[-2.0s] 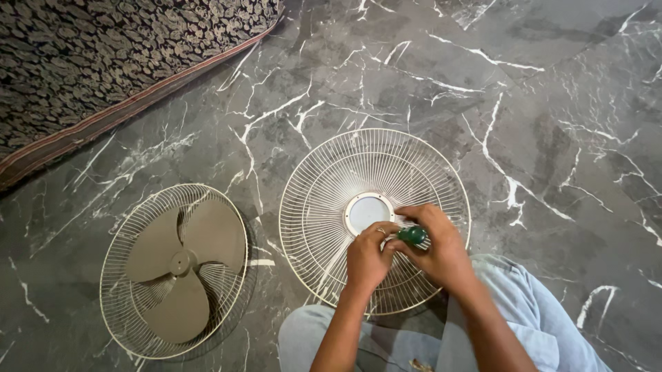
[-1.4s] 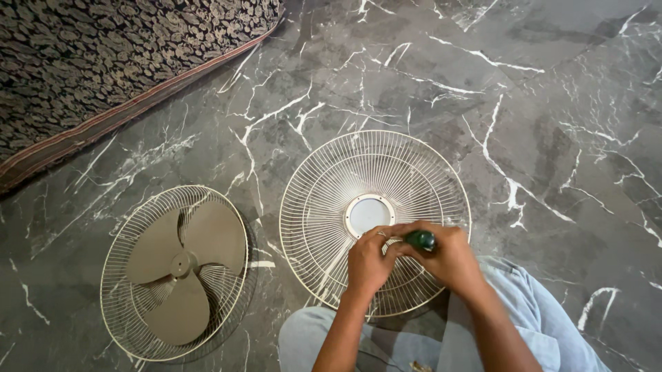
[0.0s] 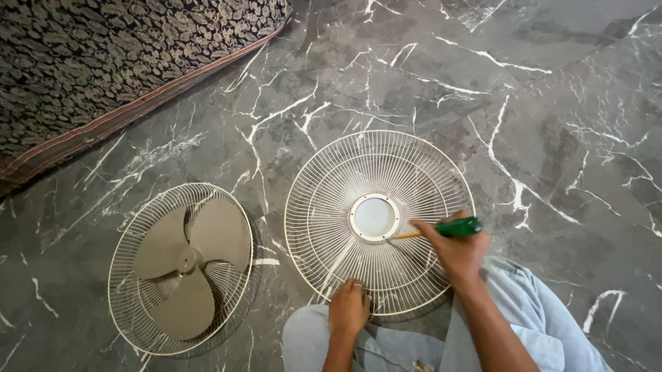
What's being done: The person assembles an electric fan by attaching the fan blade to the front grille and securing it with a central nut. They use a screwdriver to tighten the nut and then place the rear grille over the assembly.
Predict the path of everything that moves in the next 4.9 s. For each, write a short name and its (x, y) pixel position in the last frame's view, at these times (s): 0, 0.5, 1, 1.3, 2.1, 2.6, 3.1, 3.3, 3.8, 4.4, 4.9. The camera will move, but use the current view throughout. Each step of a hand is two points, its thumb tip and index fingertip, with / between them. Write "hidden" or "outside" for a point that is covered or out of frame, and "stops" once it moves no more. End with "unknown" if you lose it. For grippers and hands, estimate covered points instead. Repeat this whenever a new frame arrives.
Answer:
green-handled screwdriver: (437, 230) (459, 222) (466, 214) (465, 217) (458, 220) (459, 221) (440, 224) (437, 229) (429, 229) (424, 230) (421, 231)
left hand: (367, 296)/(362, 285) (391, 263)/(382, 240) (397, 271)/(377, 244) (392, 266)/(368, 242) (385, 244)/(379, 232) (386, 249)/(386, 248) (381, 274)/(372, 248) (383, 279)/(372, 253) stops
right hand: (416, 220)/(439, 226) (442, 209)/(458, 212) (452, 203)/(465, 205) (452, 205)/(465, 208) (443, 209)/(456, 211) (444, 212)/(455, 214) (428, 230)/(435, 218) (426, 229)/(433, 221) (419, 227)/(426, 221) (413, 229)/(419, 221) (411, 231)/(416, 224)

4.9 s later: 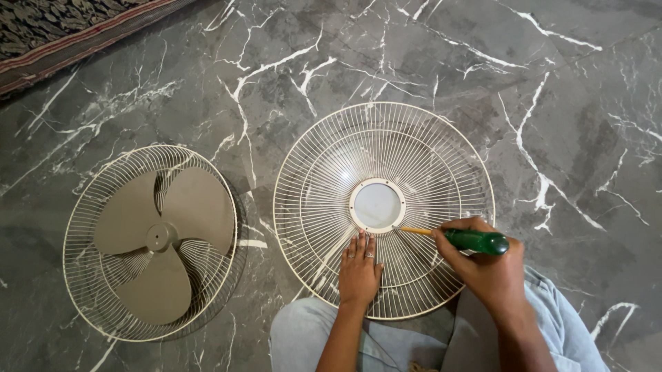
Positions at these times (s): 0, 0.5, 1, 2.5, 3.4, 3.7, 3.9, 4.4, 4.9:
green-handled screwdriver: (450, 237) (447, 238) (445, 238) (463, 242) hidden hidden hidden hidden hidden
left hand: (382, 262)/(371, 235) (381, 263)/(371, 235) (382, 263)/(371, 235) (482, 236)/(540, 220) (519, 223)/(447, 182) (503, 228)/(441, 188) (497, 230)/(440, 192) (512, 242)/(449, 199) (514, 242)/(451, 199)
right hand: (437, 235)/(444, 226) (436, 238)/(442, 229) (433, 238)/(439, 229) (473, 245)/(457, 219) (426, 235)/(422, 223) (418, 241)/(416, 233) (415, 232)/(417, 227) (413, 243)/(412, 227) (413, 242)/(414, 232)

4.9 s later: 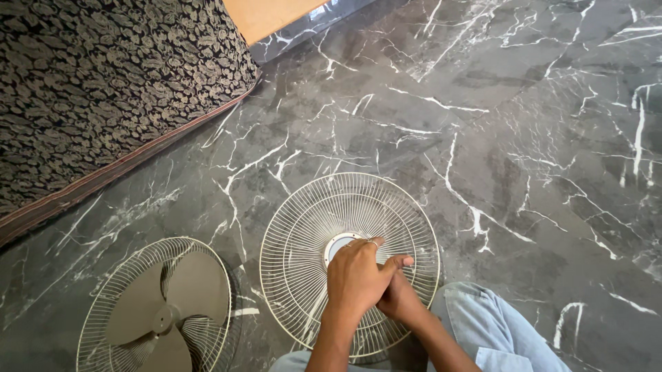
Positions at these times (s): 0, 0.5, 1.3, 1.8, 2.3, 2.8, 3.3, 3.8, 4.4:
left hand: (413, 259)/(378, 241) (413, 260)/(379, 243) (412, 259)/(380, 242) (399, 252)/(371, 239) (395, 247)/(370, 240) (394, 247)/(371, 241) (394, 249)/(370, 242) (397, 247)/(375, 243) (374, 243)/(356, 225)
right hand: (373, 290)/(371, 280) (374, 289)/(373, 281) (374, 286)/(375, 276) (366, 291)/(369, 291) (365, 289)/(369, 288) (365, 289)/(367, 285) (365, 290)/(368, 287) (370, 278)/(373, 273) (337, 281)/(330, 261)

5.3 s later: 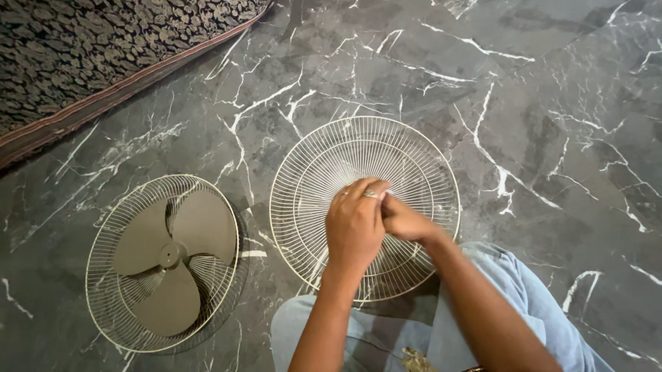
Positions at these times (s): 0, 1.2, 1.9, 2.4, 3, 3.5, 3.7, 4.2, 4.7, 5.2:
left hand: (379, 196)/(385, 185) (397, 189)/(401, 176) (400, 184)/(405, 178) (394, 179)/(387, 179) (418, 192)/(419, 179) (412, 184)/(407, 190) (399, 185)/(394, 183) (405, 188)/(404, 188) (403, 189)/(402, 190) (414, 192)/(403, 195)
right hand: (373, 221)/(361, 196) (372, 213)/(371, 206) (382, 220)/(380, 215) (377, 226)/(379, 221) (385, 221)/(383, 220) (387, 227)/(383, 225) (383, 222)/(385, 222) (386, 226)/(386, 227) (386, 231)/(381, 228) (381, 233)/(378, 225)

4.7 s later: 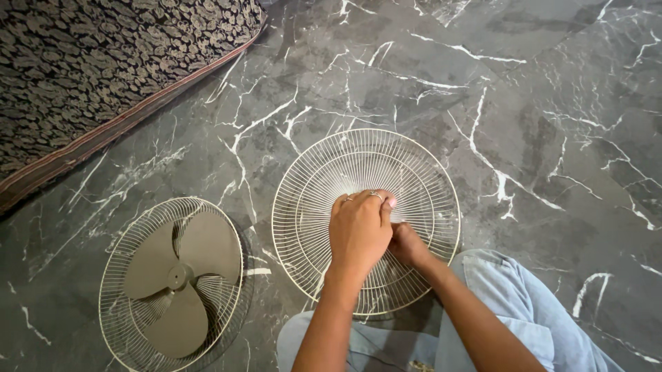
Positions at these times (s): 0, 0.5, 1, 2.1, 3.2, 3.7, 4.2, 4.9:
left hand: (390, 200)/(390, 201) (401, 203)/(392, 205) (390, 201)/(388, 205) (410, 208)/(388, 206) (395, 216)/(390, 205) (400, 220)/(383, 201) (389, 209)/(384, 203) (385, 211)/(378, 209)
right hand: (385, 238)/(380, 235) (380, 241)/(377, 233) (376, 243)/(370, 238) (376, 231)/(372, 229) (375, 231)/(368, 230) (378, 231)/(374, 238) (377, 230)/(377, 236) (373, 233)/(372, 233)

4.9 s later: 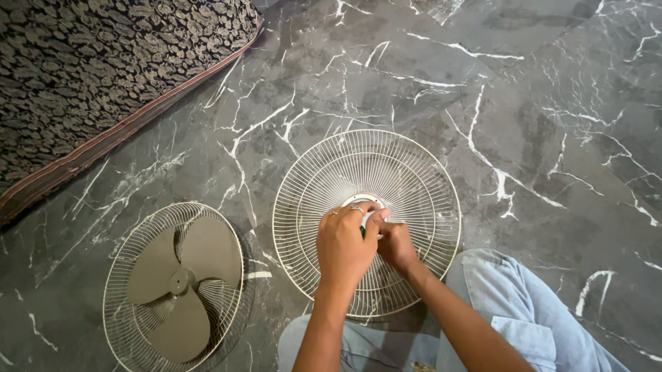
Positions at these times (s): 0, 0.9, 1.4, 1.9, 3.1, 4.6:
green-handled screwdriver: (363, 231) (354, 221) (443, 185) (494, 190) (466, 175) (473, 187)
left hand: (384, 212)/(377, 210) (372, 212)/(366, 209) (359, 284)/(343, 274) (357, 323)/(350, 309) (341, 235)/(337, 240) (351, 247)/(347, 238)
right hand: (375, 233)/(374, 233) (368, 241)/(367, 226) (396, 210)/(395, 207) (434, 204)/(435, 200) (412, 202)/(412, 198) (413, 194)/(412, 192)

